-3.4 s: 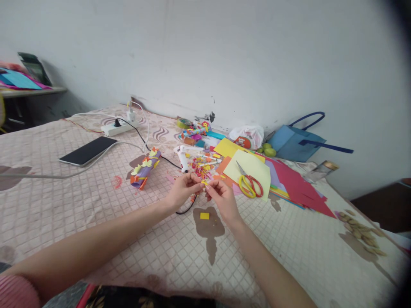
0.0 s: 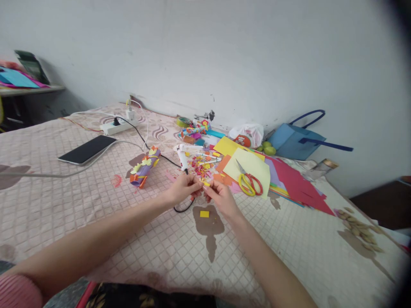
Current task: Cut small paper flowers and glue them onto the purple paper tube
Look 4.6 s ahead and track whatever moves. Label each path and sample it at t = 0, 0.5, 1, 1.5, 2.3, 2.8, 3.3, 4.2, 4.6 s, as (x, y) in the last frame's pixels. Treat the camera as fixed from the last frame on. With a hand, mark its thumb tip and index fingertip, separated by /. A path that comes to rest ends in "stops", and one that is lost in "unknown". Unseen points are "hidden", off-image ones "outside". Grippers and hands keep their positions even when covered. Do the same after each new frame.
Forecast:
scissors with yellow and red handles: (247, 179) (247, 179) (247, 179) (247, 179) (245, 176) (249, 172) (230, 169) (223, 179) (225, 177)
left hand: (207, 184)/(200, 189) (206, 187)/(198, 191) (206, 185)/(200, 190) (206, 187)/(199, 191) (202, 181)/(197, 185) (202, 178)/(197, 183) (208, 173)/(202, 177) (208, 184)/(201, 188) (206, 177)/(200, 182)
right hand: (205, 187)/(205, 193) (206, 185)/(205, 191) (207, 185)/(206, 191) (206, 185)/(207, 193) (244, 180)/(251, 179) (246, 175)/(252, 178) (216, 171)/(217, 174) (208, 184)/(212, 185) (214, 180)/(215, 186)

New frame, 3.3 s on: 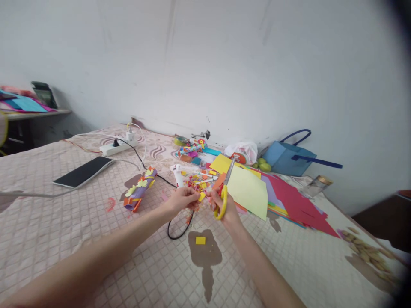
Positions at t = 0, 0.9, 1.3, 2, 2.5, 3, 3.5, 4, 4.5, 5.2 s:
scissors with yellow and red handles: (225, 190) (219, 201) (220, 199) (219, 201) (220, 203) (220, 204) (220, 206) (215, 212) (214, 217) (212, 218)
small folded yellow paper piece: (202, 197) (200, 208) (199, 201) (202, 206) (199, 200) (204, 211) (204, 214) (195, 195) (194, 191) (195, 190)
left hand: (204, 194)/(198, 198) (204, 206)/(197, 210) (202, 198)/(196, 204) (206, 206)/(199, 210) (203, 200)/(197, 204) (204, 203)/(199, 213) (208, 211)/(202, 216) (199, 195)/(194, 198) (196, 190)/(193, 192) (195, 189)/(194, 193)
right hand: (212, 191)/(214, 194) (204, 205)/(208, 206) (209, 201)/(211, 207) (206, 205)/(209, 209) (211, 205)/(213, 212) unknown

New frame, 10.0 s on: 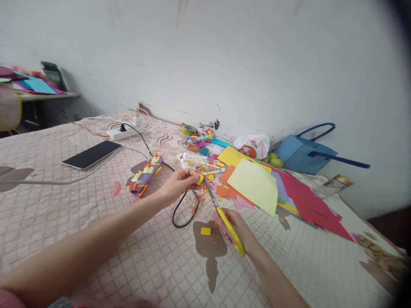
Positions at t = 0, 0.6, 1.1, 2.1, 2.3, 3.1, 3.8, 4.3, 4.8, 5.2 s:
scissors with yellow and red handles: (220, 210) (235, 200) (233, 202) (227, 206) (237, 201) stops
small folded yellow paper piece: (200, 179) (205, 194) (209, 210) (202, 219) (212, 209) (210, 201) (208, 210) stops
left hand: (202, 177)/(198, 180) (208, 191)/(203, 194) (214, 204)/(210, 206) (211, 197)/(206, 203) (207, 191)/(203, 194) (214, 205)/(207, 203) (213, 205)/(206, 207) (213, 206)/(206, 209) stops
right hand: (213, 215)/(221, 226) (218, 204)/(223, 211) unknown

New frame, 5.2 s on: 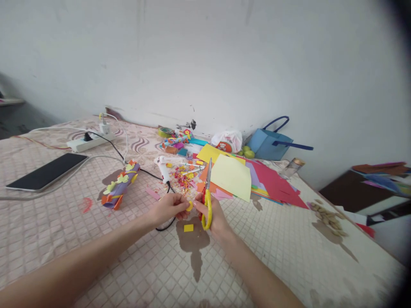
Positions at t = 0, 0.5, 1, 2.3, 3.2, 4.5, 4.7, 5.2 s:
scissors with yellow and red handles: (207, 195) (209, 195) (203, 205) (211, 192) (211, 192) (222, 178) (206, 186) (206, 188)
small folded yellow paper piece: (189, 206) (184, 192) (180, 183) (183, 216) (177, 203) (185, 190) (190, 198) (188, 181)
white hot glue gun: (163, 166) (163, 166) (163, 166) (160, 164) (154, 152) stops
left hand: (193, 205)/(187, 210) (188, 191)/(181, 195) (181, 183)/(178, 186) (183, 215)/(182, 217) (178, 201)/(176, 206) (188, 189)/(183, 194) (192, 196)/(189, 201) (190, 180)/(185, 186)
right hand: (193, 201)/(198, 202) (201, 193)/(199, 203) (198, 210)/(204, 212) (161, 174)/(168, 171) (201, 164)/(201, 166) (221, 187)/(221, 186) (196, 196)/(201, 196) (204, 191)/(201, 198)

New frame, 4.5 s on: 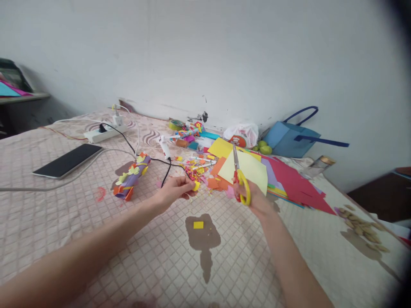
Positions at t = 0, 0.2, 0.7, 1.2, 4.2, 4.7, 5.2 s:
scissors with yellow and red handles: (239, 176) (221, 184) (221, 187) (209, 198) hidden (208, 201) (206, 203)
small folded yellow paper piece: (196, 186) (201, 194) (199, 177) (195, 167) (191, 167) (190, 168) (187, 170)
left hand: (199, 184)/(194, 189) (204, 192)/(199, 197) (201, 175)/(196, 181) (195, 166)/(193, 171) (192, 167)/(189, 171) (190, 166)/(188, 171) (188, 168)/(186, 170)
right hand: (235, 184)/(235, 184) (207, 193)/(213, 193) (216, 188)/(212, 195) (204, 202)/(208, 212) unknown

